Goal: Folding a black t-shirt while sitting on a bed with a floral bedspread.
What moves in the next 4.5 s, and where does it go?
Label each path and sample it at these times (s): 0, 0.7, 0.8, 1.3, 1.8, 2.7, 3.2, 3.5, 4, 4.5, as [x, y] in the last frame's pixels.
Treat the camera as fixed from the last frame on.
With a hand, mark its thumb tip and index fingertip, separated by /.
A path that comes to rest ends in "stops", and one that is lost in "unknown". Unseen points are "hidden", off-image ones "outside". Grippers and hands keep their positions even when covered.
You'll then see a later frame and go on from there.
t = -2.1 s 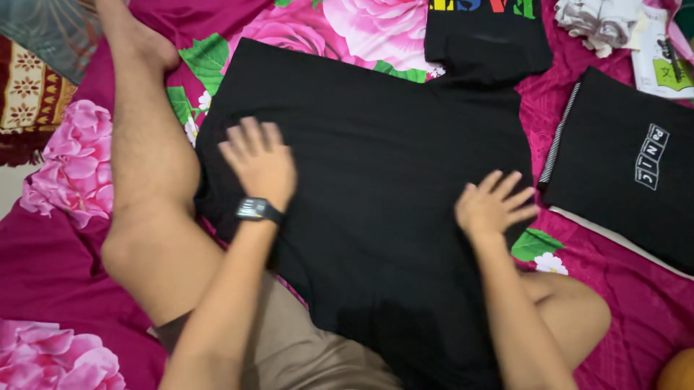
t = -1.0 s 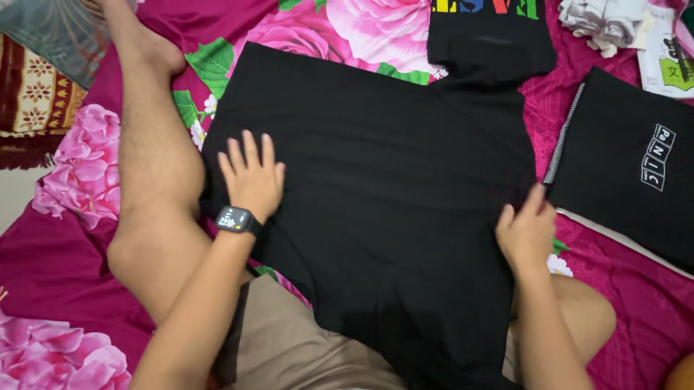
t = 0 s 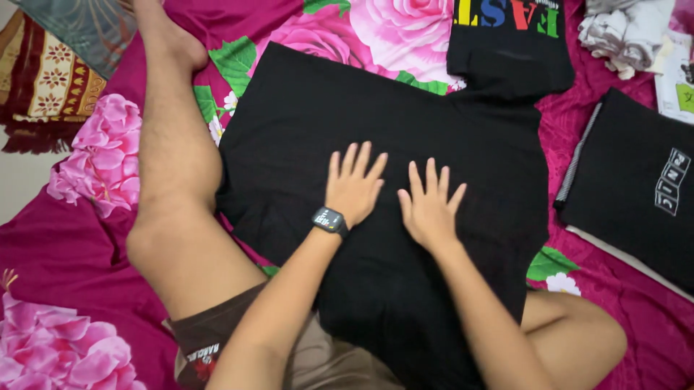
plain black t-shirt: [396, 206] [396, 206] [396, 206] [396, 206] [396, 206] [411, 152] [403, 173] [394, 196] [388, 217] [389, 215]
left hand: [381, 182]/[383, 153] [352, 171]/[352, 145] [391, 195]/[395, 169] [286, 149]/[264, 120] [312, 141]/[303, 111] [293, 51]/[295, 40] [276, 56]/[279, 55] [265, 95]/[270, 95] [254, 137]/[261, 131] [454, 158]/[449, 137]
right hand: [405, 198]/[418, 168] [441, 200]/[464, 172] [403, 211]/[415, 179] [503, 214]/[530, 191] [495, 214]/[520, 190] [546, 92]/[557, 88] [556, 107]/[562, 96] [551, 184]/[556, 167] [520, 195]/[535, 182] [520, 178]/[538, 157]

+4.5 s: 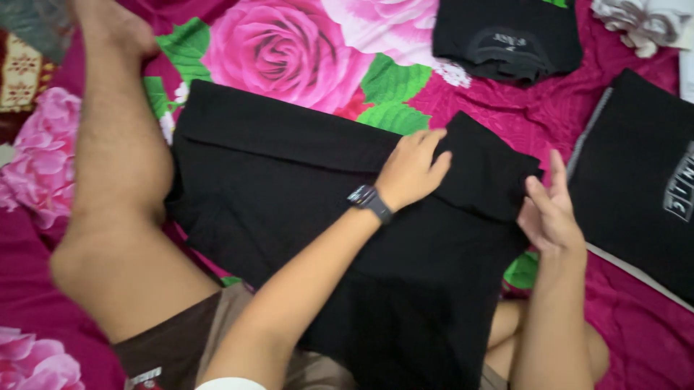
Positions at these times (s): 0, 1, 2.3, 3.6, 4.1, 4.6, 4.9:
plain black t-shirt: [363, 227] [392, 229] [386, 223] [377, 213] [384, 212] [382, 219] [382, 219]
left hand: [445, 158]/[440, 131] [450, 168]/[439, 141] [424, 167]/[435, 138] [446, 158]/[450, 147] [451, 163]/[454, 150] [468, 183]/[478, 150] [469, 187]/[485, 153]
right hand: [525, 177]/[549, 151] [510, 183]/[555, 151] [556, 181]/[585, 164] [525, 180]/[548, 164] [491, 173]/[503, 154] [472, 178]/[482, 154] [473, 181]/[496, 151]

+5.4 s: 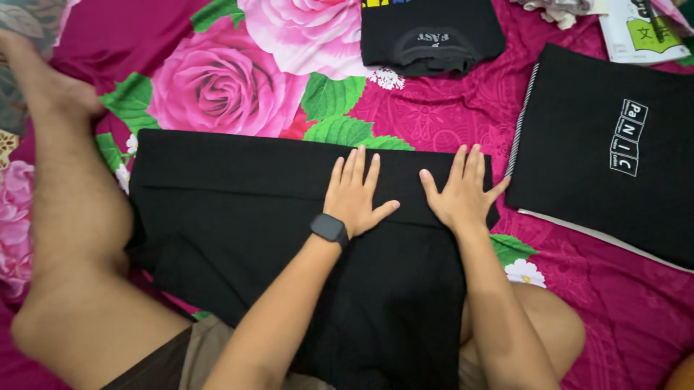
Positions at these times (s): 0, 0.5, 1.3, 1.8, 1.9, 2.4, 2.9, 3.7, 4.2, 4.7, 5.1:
plain black t-shirt: [325, 244] [325, 244] [325, 244] [325, 244] [325, 244] [316, 237] [306, 232] [306, 229] [316, 232] [326, 232] [330, 233]
left hand: [398, 201]/[376, 155] [422, 181]/[424, 155] [394, 184]/[394, 154] [287, 178]/[283, 147] [268, 172]/[261, 141] [189, 151]/[175, 143] [180, 156]/[163, 146] [171, 155]/[167, 158] [180, 177]/[176, 156] [186, 180]/[181, 160] [188, 192]/[182, 157]
right hand: [425, 174]/[467, 146] [426, 176]/[432, 155] [422, 185]/[430, 158] [424, 190]/[431, 163] [426, 191]/[433, 165] [433, 192]/[443, 166] [363, 193]/[363, 175] [321, 206]/[317, 187] [323, 207]/[319, 187] [323, 209]/[320, 190] [300, 221]/[292, 201]

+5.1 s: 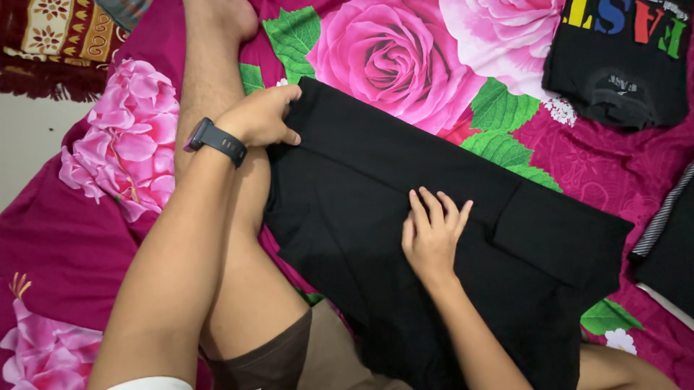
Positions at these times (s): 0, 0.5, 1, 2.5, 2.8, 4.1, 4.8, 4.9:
plain black t-shirt: [436, 238] [433, 250] [433, 250] [433, 250] [433, 250] [413, 256] [441, 183] [446, 180]
left hand: [296, 143]/[297, 99] [381, 144]/[385, 119] [346, 130]/[345, 93] [368, 137]/[358, 93] [531, 235]/[549, 207] [300, 108]/[306, 77] unknown
right hand: [411, 217]/[413, 194] [408, 168]/[416, 143] [443, 183]/[488, 156] [476, 195]/[498, 163] [534, 234]/[551, 210] [565, 234]/[585, 218] [626, 149]/[663, 132] [595, 141]/[628, 118]

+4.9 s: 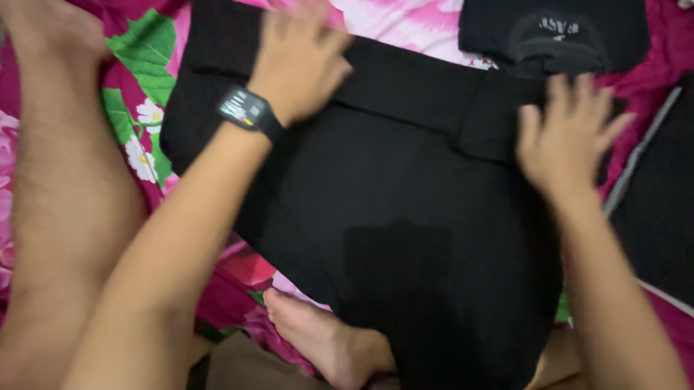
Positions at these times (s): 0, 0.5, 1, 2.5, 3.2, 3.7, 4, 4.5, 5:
plain black t-shirt: [401, 179] [401, 179] [392, 197] [387, 218] stops
left hand: [333, 61]/[333, 20] [248, 206]/[263, 166] [198, 261]/[210, 229] [258, 203]/[223, 160] [282, 208]/[246, 164] [343, 190]/[339, 154] [227, 171]/[194, 134] [223, 201]/[192, 173] [213, 267]/[212, 236]
right hand: [530, 114]/[563, 80] [480, 278]/[492, 240] outside/[467, 383] [465, 250]/[492, 219] [440, 240]/[481, 204] [392, 213]/[406, 177] [462, 222]/[491, 192] [455, 272]/[482, 239] [484, 322]/[489, 305]

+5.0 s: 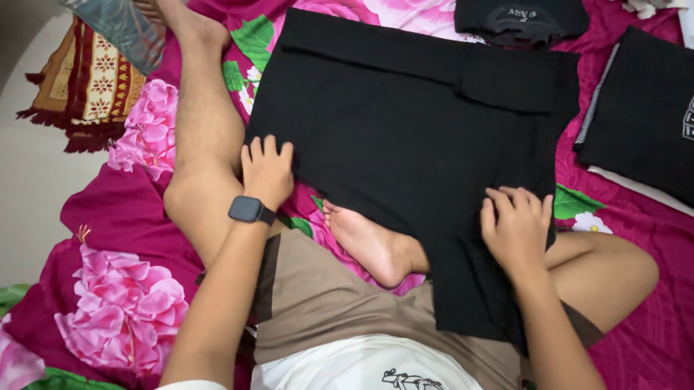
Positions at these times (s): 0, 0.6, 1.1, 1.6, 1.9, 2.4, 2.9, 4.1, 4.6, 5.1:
plain black t-shirt: [418, 141] [423, 145] [416, 144] [415, 150] [407, 145] [404, 126] [408, 109] [399, 107] stops
left hand: [283, 169]/[286, 142] [285, 145]/[263, 117] [259, 137]/[246, 121] [256, 155]/[270, 144] [249, 175]/[275, 161] [278, 122]/[269, 124] [282, 103]/[266, 82] [276, 94]/[264, 87] [278, 91]/[263, 83] [272, 85]/[262, 79]
right hand: [487, 203]/[491, 191] [477, 228]/[477, 219] [465, 328]/[476, 289] [492, 347]/[482, 320] [504, 353]/[478, 319] [532, 198]/[526, 198] [549, 142]/[573, 138] [535, 93]/[553, 90] [546, 81]/[572, 62] [536, 135]/[550, 134]

